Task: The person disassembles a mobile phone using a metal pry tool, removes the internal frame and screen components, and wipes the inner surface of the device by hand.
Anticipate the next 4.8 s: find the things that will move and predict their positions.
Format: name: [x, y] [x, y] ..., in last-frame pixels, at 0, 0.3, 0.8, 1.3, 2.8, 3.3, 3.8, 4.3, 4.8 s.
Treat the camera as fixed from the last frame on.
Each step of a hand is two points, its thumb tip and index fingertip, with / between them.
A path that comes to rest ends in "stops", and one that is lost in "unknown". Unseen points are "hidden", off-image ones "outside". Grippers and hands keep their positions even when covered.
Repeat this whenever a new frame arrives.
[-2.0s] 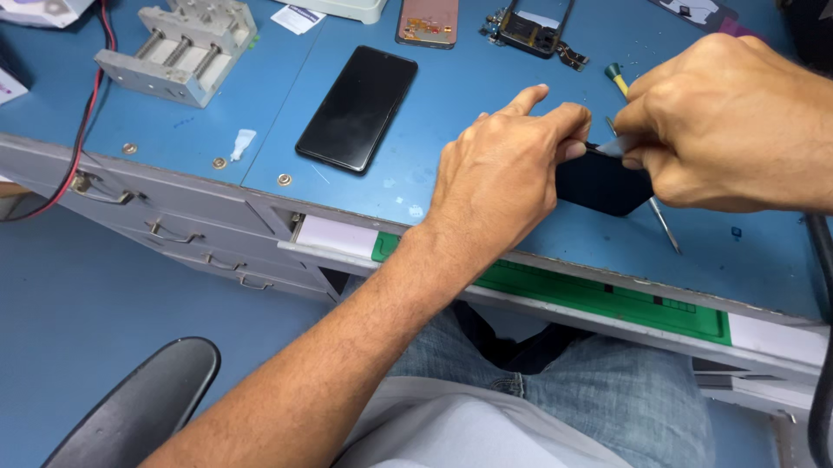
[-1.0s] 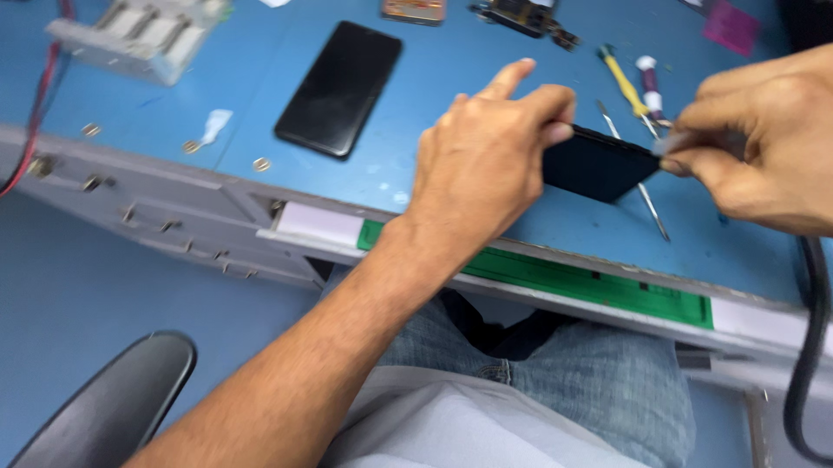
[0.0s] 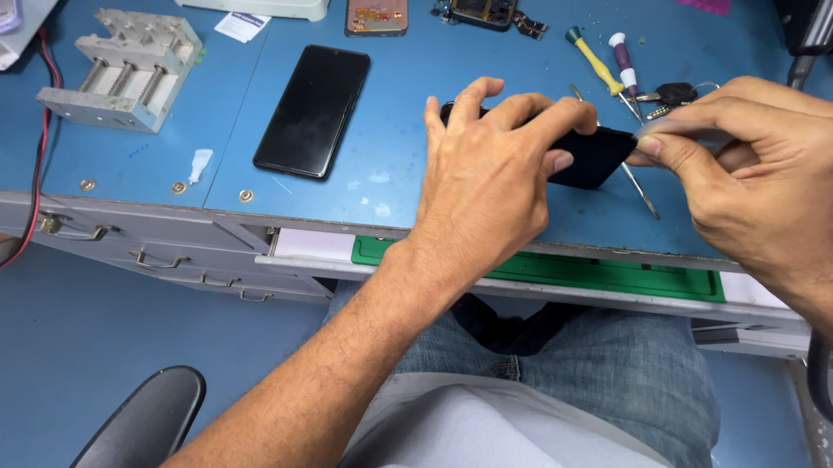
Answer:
black smartphone with open back: [586, 153] [596, 152] [462, 141] [466, 143] [561, 99] [567, 103] [569, 117] [569, 135] [576, 145]
translucent plastic pry card: [677, 131] [690, 127] [690, 130] [695, 135] [616, 206] [622, 204] [663, 197] [639, 149] [614, 128]
left hand: [560, 153]/[586, 118] [574, 168]/[619, 118] [583, 160]/[632, 126] [575, 177]/[620, 137] [509, 48]/[504, 11] [522, 51]/[508, 9] [545, 42]/[493, 43] [561, 50]/[508, 58] [567, 68]/[537, 47]
right hand: [655, 130]/[652, 135] [663, 127]/[656, 131] [661, 139]/[659, 134] [671, 147]/[665, 141] [630, 168]/[632, 154] [628, 170]/[631, 154] [625, 175]/[631, 155] [646, 166]/[624, 160] [626, 155]/[620, 146]

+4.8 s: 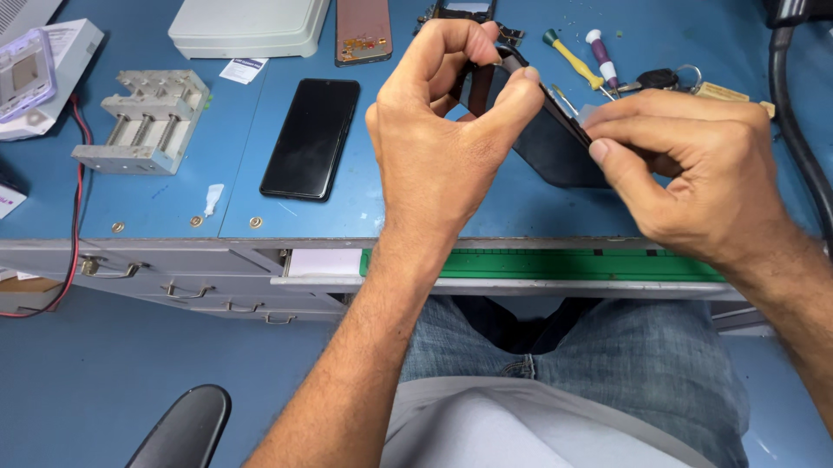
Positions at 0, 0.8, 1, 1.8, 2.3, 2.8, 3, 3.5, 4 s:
black smartphone with open back: [547, 137] [531, 132] [526, 130] [538, 139] [534, 140] [536, 141] [537, 141] [543, 137] [522, 128]
translucent plastic pry card: [588, 116] [676, 126] [669, 116] [592, 130] [596, 144] [621, 155] [621, 150] [607, 77] [654, 103]
left hand: [527, 66]/[496, 51] [489, 81]/[473, 78] [479, 78]/[464, 70] [508, 88]/[484, 82] [504, 97]/[489, 99] [503, 110]/[486, 106] [503, 109]/[486, 106] [509, 90]/[489, 82] [469, 69]/[451, 67]
right hand: [603, 139]/[596, 132] [646, 130]/[659, 112] [639, 126]/[655, 107] [587, 139]/[596, 125] [601, 146]/[590, 141] [606, 156]/[603, 147] [605, 156]/[604, 141] [604, 110]/[612, 103] [628, 116]/[642, 102]

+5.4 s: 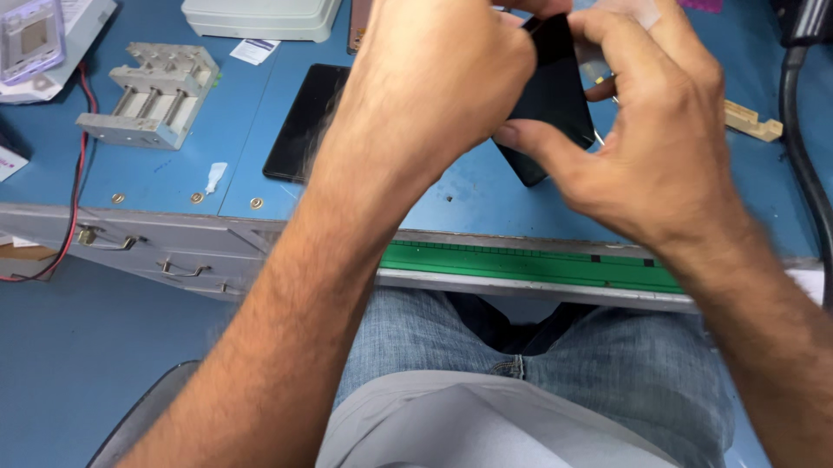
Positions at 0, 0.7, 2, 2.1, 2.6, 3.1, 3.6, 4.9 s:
black smartphone with open back: [549, 97] [548, 110] [554, 84] [537, 81] [506, 84] [519, 85] [541, 82] [557, 80]
translucent plastic pry card: [622, 23] [620, 49] [634, 29] [661, 39] [615, 54] [615, 63] [599, 65] [591, 56]
left hand: [499, 29]/[530, 8] [578, 9]/[591, 26] [581, 3]/outside outside/[502, 17] [472, 34]/[437, 52] [501, 25]/[470, 33] [539, 23]/[497, 30] [571, 8]/outside
right hand: [505, 130]/[558, 27] [577, 90]/[590, 25] [618, 55]/[614, 3] [635, 41]/[631, 9] [596, 77]/[599, 69] [596, 82]/[610, 77] [591, 82]/[597, 70] [596, 67]/[593, 58]

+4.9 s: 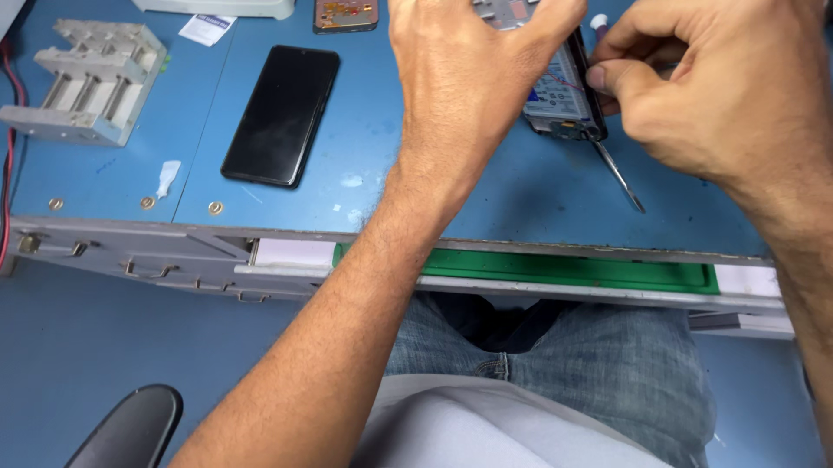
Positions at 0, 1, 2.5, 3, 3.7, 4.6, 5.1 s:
translucent plastic pry card: [597, 55] [600, 88] [606, 82] [605, 84] [602, 81] [597, 77] [622, 56]
left hand: outside outside outside outside outside [581, 7]/outside [580, 23]/outside
right hand: [602, 68]/[599, 57] [618, 97]/[614, 88] [614, 83]/[616, 81] [620, 90]/[614, 84] [626, 86]/[614, 77] [611, 79]/[609, 77] [710, 4]/outside

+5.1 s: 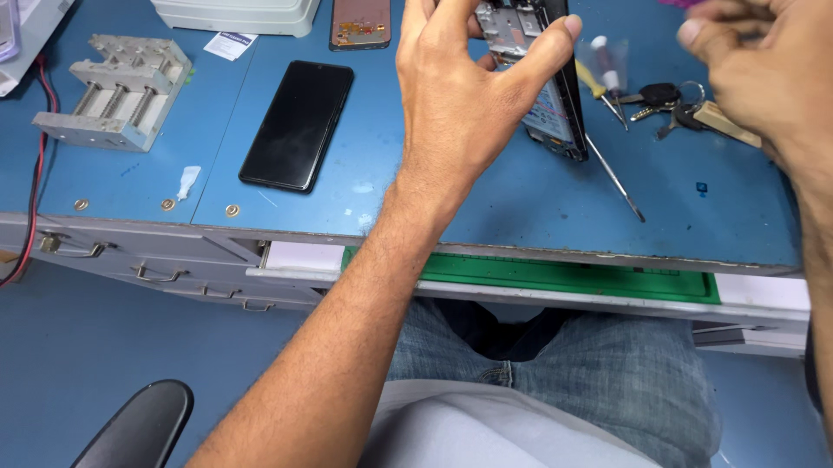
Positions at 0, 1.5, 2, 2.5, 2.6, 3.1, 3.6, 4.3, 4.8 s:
black smartphone with open back: [547, 94] [579, 91] [578, 93] [578, 105] [576, 108] [598, 117] [588, 118] [552, 77] [451, 109]
left hand: [564, 34]/outside [600, 130]/outside [591, 135]/outside [580, 139]/outside [570, 140]/[527, 2] [600, 217]/[583, 37] [582, 211]/[586, 40] [536, 111]/[484, 11] [412, 107]/[420, 57]
right hand: [686, 19]/[695, 9] [600, 180]/[580, 122] [601, 181]/[580, 129] [588, 180]/[572, 87] [580, 181]/[573, 89] [583, 197]/[600, 67] [580, 213]/[592, 96] [528, 167]/[589, 98] [615, 121]/[621, 97]

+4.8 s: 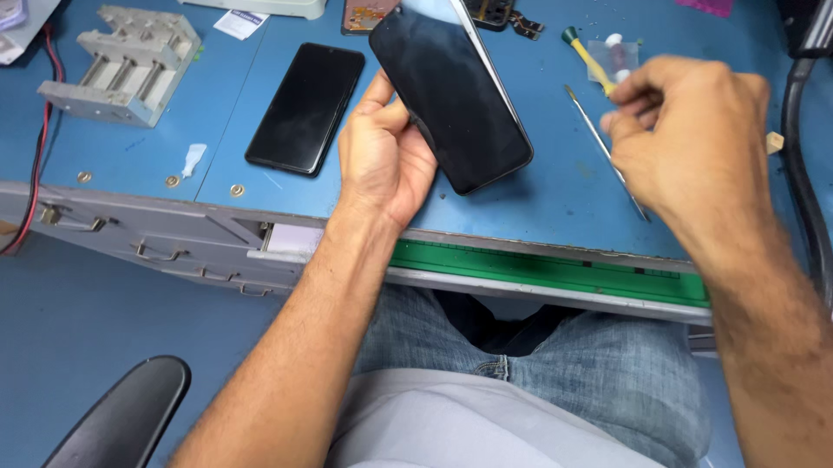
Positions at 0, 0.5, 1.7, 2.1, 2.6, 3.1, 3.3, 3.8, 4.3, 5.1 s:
black smartphone with open back: [452, 97] [432, 104] [476, 110] [491, 109] [497, 102] [495, 103] [485, 104] [499, 111] [512, 105] [496, 94]
metal pry tool: [605, 152] [622, 167] [680, 214] [679, 275] [682, 312] [672, 331] [679, 313] [700, 203] [689, 266] [720, 177]
left hand: [413, 94]/[421, 44] [334, 18]/[421, 37] [393, 23]/[444, 28] [409, 16]/[461, 25] [414, 11]/[459, 18] [406, 10]/[455, 40] [404, 3]/[442, 39] [431, 15]/[470, 41] [443, 7]/[488, 20] outside/[486, 2]
right hand: [614, 112]/[621, 89] [606, 116]/[611, 79] [547, 194]/[544, 180] [554, 229]/[538, 184] [555, 220]/[530, 181] [561, 201]/[535, 161] [556, 192]/[522, 151] [540, 174]/[517, 147] [565, 181]/[508, 132] [573, 133]/[559, 112]

